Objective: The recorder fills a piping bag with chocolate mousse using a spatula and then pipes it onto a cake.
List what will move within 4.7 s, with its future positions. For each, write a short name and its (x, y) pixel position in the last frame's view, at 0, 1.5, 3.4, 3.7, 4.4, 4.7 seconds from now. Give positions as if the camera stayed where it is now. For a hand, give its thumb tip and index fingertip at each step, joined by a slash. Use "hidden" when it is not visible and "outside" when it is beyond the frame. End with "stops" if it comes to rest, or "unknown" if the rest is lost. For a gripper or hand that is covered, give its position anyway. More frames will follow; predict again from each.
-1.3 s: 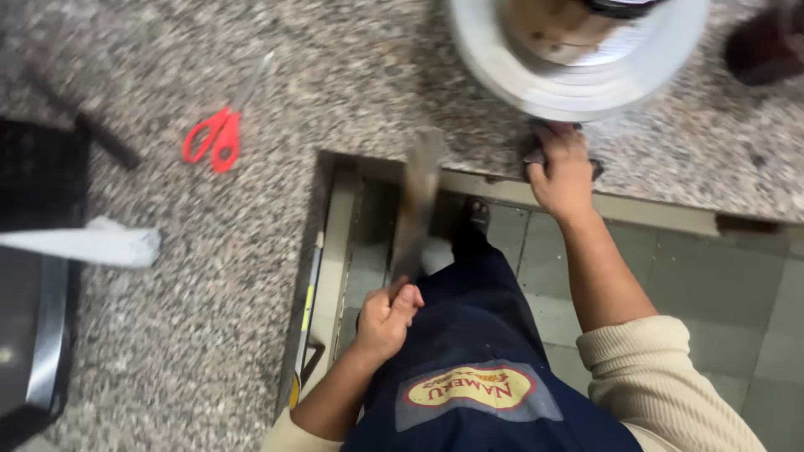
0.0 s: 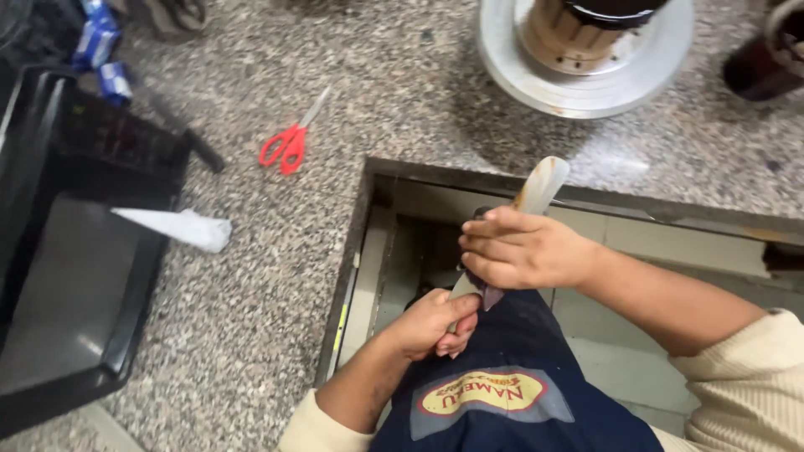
metal palette knife: (509, 239) (683, 177) (701, 172) (701, 174) (707, 156) (721, 139)
dark wiping cloth: (481, 261) outside outside outside (782, 89) outside
left hand: (476, 295)/(459, 323) (621, 215)/(590, 223) (641, 187)/(612, 185) (646, 190)/(626, 195) (641, 182)/(611, 190) (639, 178)/(610, 189)
right hand: (489, 261)/(469, 255) outside outside unknown

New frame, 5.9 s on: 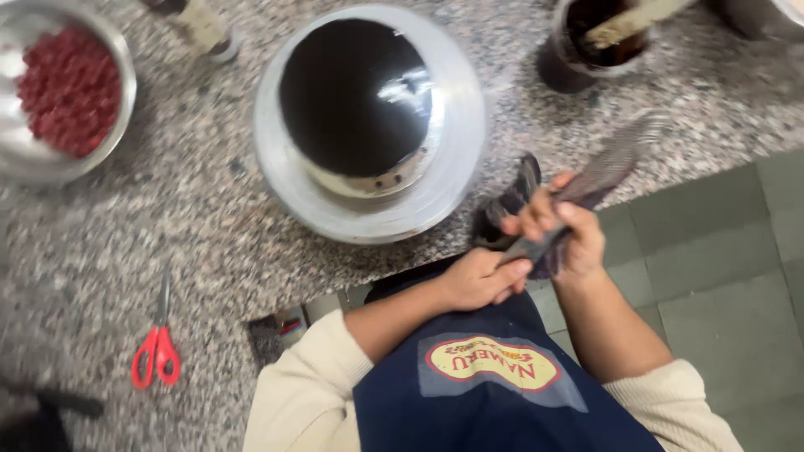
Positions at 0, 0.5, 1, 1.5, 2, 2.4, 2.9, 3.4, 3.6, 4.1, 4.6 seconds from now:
metal palette knife: (553, 230) (549, 178) (495, 151) (486, 157) (480, 165) (475, 172) (469, 177) (460, 179) (458, 179) (464, 189) (591, 202)
dark wiping cloth: (572, 195) (533, 181) (474, 146) (466, 154) (461, 163) (454, 171) (445, 175) (435, 179) (432, 180) (434, 192) (642, 138)
chocolate-glazed cake on board: (358, 105) (371, 110) (375, 114) (377, 119) (377, 121) (377, 121) (375, 124) (379, 124) (381, 123) (380, 121) (364, 105)
left hand: (523, 265)/(513, 288) (371, 229)/(389, 222) (326, 217)/(349, 206) (335, 219)/(358, 208) (340, 220)/(365, 210) (358, 225)/(381, 218) (399, 230)/(423, 232) (432, 229)/(448, 225) (444, 229)/(455, 211) (458, 233)/(469, 212) (529, 271)/(529, 259)
right hand: (572, 206)/(563, 183) (545, 196)/(536, 147) (507, 182)/(473, 137) (505, 185)/(465, 141) (502, 186)/(458, 149) (500, 195)/(454, 159) (496, 200)/(448, 165) (492, 202)/(444, 170) (490, 204)/(441, 173) (494, 212)/(442, 183) (597, 184)/(627, 113)

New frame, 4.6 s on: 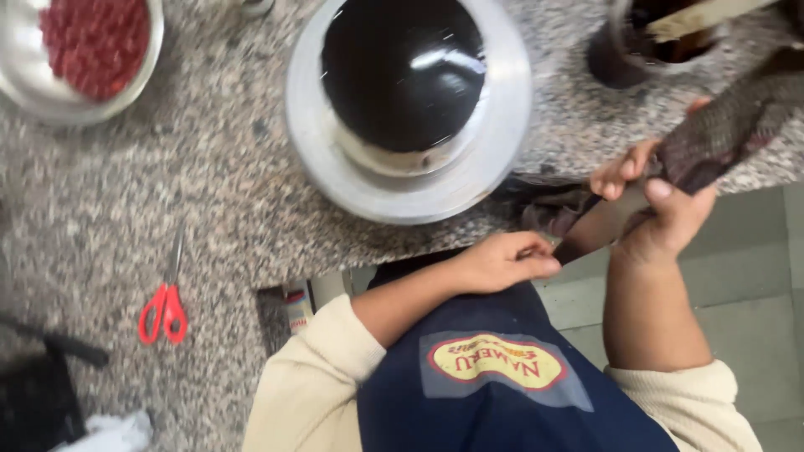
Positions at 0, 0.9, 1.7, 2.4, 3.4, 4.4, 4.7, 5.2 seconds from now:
metal palette knife: (628, 207) (597, 212) (595, 213) (575, 214) (670, 169) (503, 165) (494, 170) (495, 170)
dark wiping cloth: (703, 144) (690, 172) (669, 166) (637, 168) (588, 219) (478, 162) (468, 165) (474, 168)
silver cake turntable: (408, 100) (408, 100) (408, 100) (408, 100) (408, 100) (414, 117) stops
chocolate-glazed cake on board: (403, 78) (403, 78) (403, 78) (403, 78) (403, 78) (415, 116) stops
left hand: (551, 271)/(551, 258) (522, 264)/(517, 276) (515, 265)/(515, 270) (513, 265)/(511, 266) (442, 245)/(453, 228) (404, 220)/(417, 214) (415, 222)/(428, 220) (419, 223)/(434, 224)
right hand: (642, 189)/(685, 116) (719, 155)/(696, 122) (757, 200)/(798, 179) (644, 181)/(656, 189) (645, 190)/(639, 176) (517, 194)/(478, 147) (512, 196)/(468, 152) (520, 198)/(471, 160)

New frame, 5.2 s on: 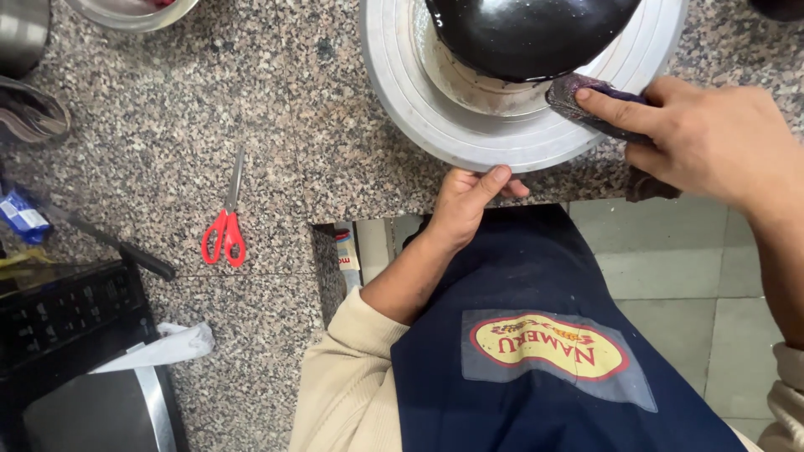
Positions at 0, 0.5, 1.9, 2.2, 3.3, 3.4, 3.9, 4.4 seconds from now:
metal palette knife: (613, 112) (667, 152) (669, 171) (661, 177) (723, 181) (725, 182) (707, 143) (737, 185)
dark wiping cloth: (593, 105) (663, 146) (676, 113) (661, 120) outside outside (790, 117) outside
silver cake turntable: (523, 38) (526, 26) (517, 21) (519, 23) (513, 14) stops
chocolate-glazed cake on board: (528, 38) (531, 19) (533, 5) (536, 12) outside stops
left hand: (502, 169)/(518, 171) (512, 172)/(531, 168) (470, 159)/(485, 150) (485, 165)/(501, 162) (623, 254)/(589, 252) (622, 255)/(589, 252) (619, 240)/(586, 245) (617, 251)/(588, 245)
right hand: (636, 149)/(585, 97) (667, 168)/(630, 127) (665, 182)/(661, 171) (658, 188)/(681, 148) outside outside outside outside

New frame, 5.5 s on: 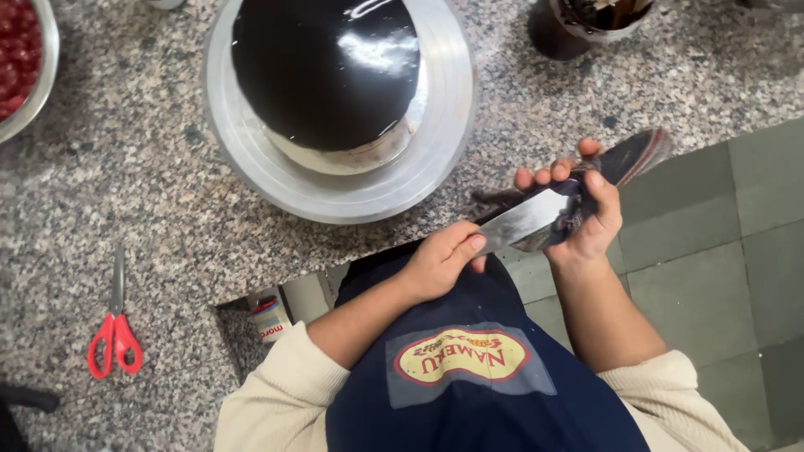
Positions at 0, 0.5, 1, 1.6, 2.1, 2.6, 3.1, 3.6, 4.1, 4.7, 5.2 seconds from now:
metal palette knife: (550, 207) (553, 109) (497, 121) (491, 163) (513, 93) (498, 184) (516, 99) (515, 137) (544, 178) (293, 273) (171, 242)
dark wiping cloth: (597, 176) (530, 174) (471, 118) (466, 165) (492, 90) (479, 179) (501, 87) (506, 126) (600, 123) (563, 105) (501, 135)
silver cake turntable: (339, 90) (339, 90) (349, 100) (353, 97) (358, 94) (354, 94) stops
chocolate-glazed cake on board: (327, 69) (327, 69) (344, 97) (350, 93) (353, 89) (348, 85) (351, 81) (343, 75) (331, 64) stops
left hand: (480, 240)/(482, 251) (426, 237)/(436, 228) (353, 214)/(364, 203) (364, 216)/(379, 206) (288, 197)/(294, 171) (321, 212)/(331, 197) (279, 193)/(290, 170) (307, 207)/(318, 192) (499, 227)/(499, 241) (285, 322)/(290, 335) (193, 310)/(202, 311)
right hand: (594, 175)/(585, 151) (527, 149)/(563, 87) (500, 171)/(454, 116) (512, 199)/(455, 160) (520, 147)/(483, 89) (507, 221)/(458, 183) (515, 150)/(499, 93) (511, 180)/(504, 132) (585, 141)/(590, 109) (556, 129)/(581, 94) (520, 150)/(512, 121)

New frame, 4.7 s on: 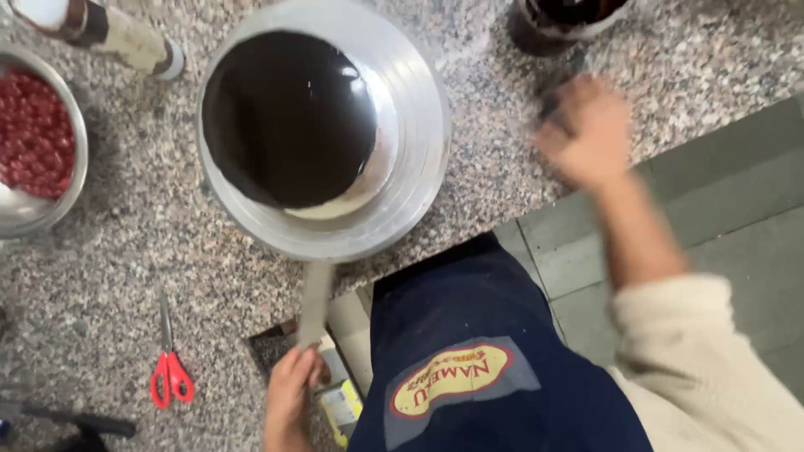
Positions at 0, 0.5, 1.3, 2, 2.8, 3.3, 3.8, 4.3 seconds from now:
metal palette knife: (315, 299) (206, 282) (183, 274) stops
dark wiping cloth: (553, 107) (491, 147) (564, 133) (562, 139) (420, 114) (425, 213) (409, 133) (422, 94)
chocolate-glazed cake on board: (291, 123) (291, 123) (291, 123) (296, 126) (314, 124) (318, 125) (311, 121) (298, 129)
left hand: (310, 348)/(316, 359) (230, 343)/(238, 343) (189, 328)/(175, 326) (232, 245)/(262, 228) (194, 152)/(219, 137) (332, 249)/(360, 236) (224, 211)/(241, 185) (209, 188)/(231, 168)
right hand: (549, 132)/(571, 93) (512, 159)/(500, 131) (573, 133)/(560, 112) (575, 162)/(565, 142) (429, 125)/(417, 106) (429, 206)/(415, 185) (417, 163)/(403, 132) (434, 143)/(408, 108)

